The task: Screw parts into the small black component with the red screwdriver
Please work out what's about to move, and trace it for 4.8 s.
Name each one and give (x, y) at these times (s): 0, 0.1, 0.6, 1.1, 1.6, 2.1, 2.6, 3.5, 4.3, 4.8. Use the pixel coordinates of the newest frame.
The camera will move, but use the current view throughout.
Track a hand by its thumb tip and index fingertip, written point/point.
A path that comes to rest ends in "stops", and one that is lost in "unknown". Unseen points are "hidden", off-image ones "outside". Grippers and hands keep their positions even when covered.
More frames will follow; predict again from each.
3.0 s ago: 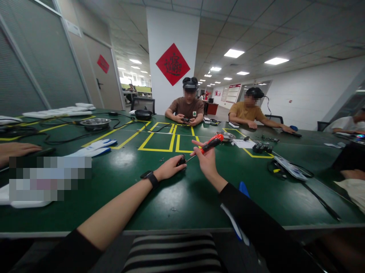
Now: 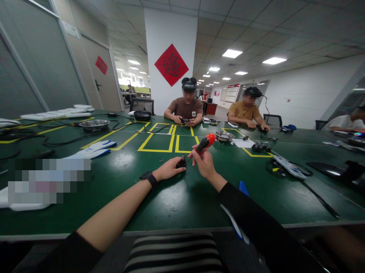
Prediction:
right hand: (194, 153)/(194, 148) (194, 153)/(193, 148) (194, 153)/(193, 149) (192, 151)/(195, 147) (196, 148)/(194, 143) (196, 149)/(196, 144) (195, 149)/(196, 145) (197, 148)/(197, 142) (199, 147)/(197, 141) (198, 147)/(200, 146)

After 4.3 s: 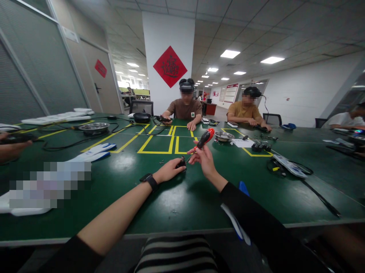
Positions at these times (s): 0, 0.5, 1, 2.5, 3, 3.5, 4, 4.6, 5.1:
red and black screwdriver: (202, 142) (205, 145) (204, 144) (209, 150) (202, 144) (205, 146) (205, 145) (207, 146) (202, 148)
right hand: (198, 148)/(196, 143) (197, 148)/(199, 147) (196, 149)/(198, 146) (195, 149)/(199, 155) (197, 149)/(195, 142) (196, 151)/(196, 146) (197, 149)/(200, 142) (199, 148)/(201, 141) (192, 153)/(194, 148)

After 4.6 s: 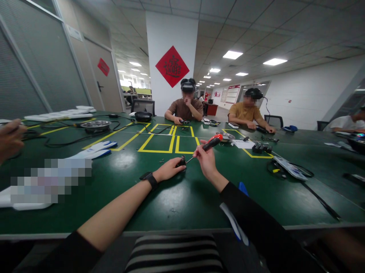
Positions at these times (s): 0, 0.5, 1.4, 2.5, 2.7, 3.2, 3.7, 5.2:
right hand: (199, 148)/(202, 141) (192, 153)/(194, 148) (197, 151)/(201, 145) (193, 150)/(192, 153) (196, 150)/(196, 147) (193, 150)/(193, 151) (191, 153)/(190, 155) (194, 150)/(195, 148)

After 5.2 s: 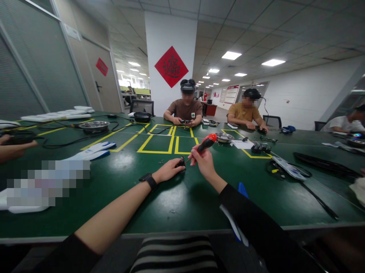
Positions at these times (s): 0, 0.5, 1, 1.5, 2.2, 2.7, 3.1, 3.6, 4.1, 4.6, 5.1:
red and black screwdriver: (204, 146) (200, 143) (198, 141) (201, 142) (199, 141) (200, 143) (197, 141) (202, 145) (199, 141) stops
right hand: (193, 150)/(194, 149) (193, 150)/(195, 146) (194, 150)/(192, 142) (196, 148)/(195, 144) (196, 149)/(195, 144) (193, 149)/(197, 146) (196, 149)/(196, 144) (192, 151)/(197, 148) (195, 150)/(194, 141) (191, 151)/(195, 146) (195, 149)/(193, 145)

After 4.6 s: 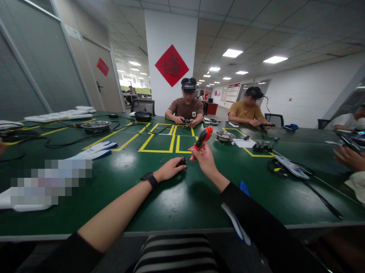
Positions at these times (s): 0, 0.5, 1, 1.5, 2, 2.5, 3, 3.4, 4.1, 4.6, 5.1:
red and black screwdriver: (200, 141) (200, 139) (200, 140) (202, 145) (200, 139) (203, 142) (200, 141) (203, 145) (206, 148) (207, 153) (205, 158)
right hand: (193, 150)/(197, 145) (196, 148)/(195, 144) (197, 148)/(195, 141) (191, 152)/(196, 147) (196, 148)/(195, 145) (194, 149)/(199, 145) (195, 149)/(194, 145) (193, 150)/(196, 146) (196, 147)/(197, 150) (194, 151)/(193, 157) (190, 156)/(193, 165)

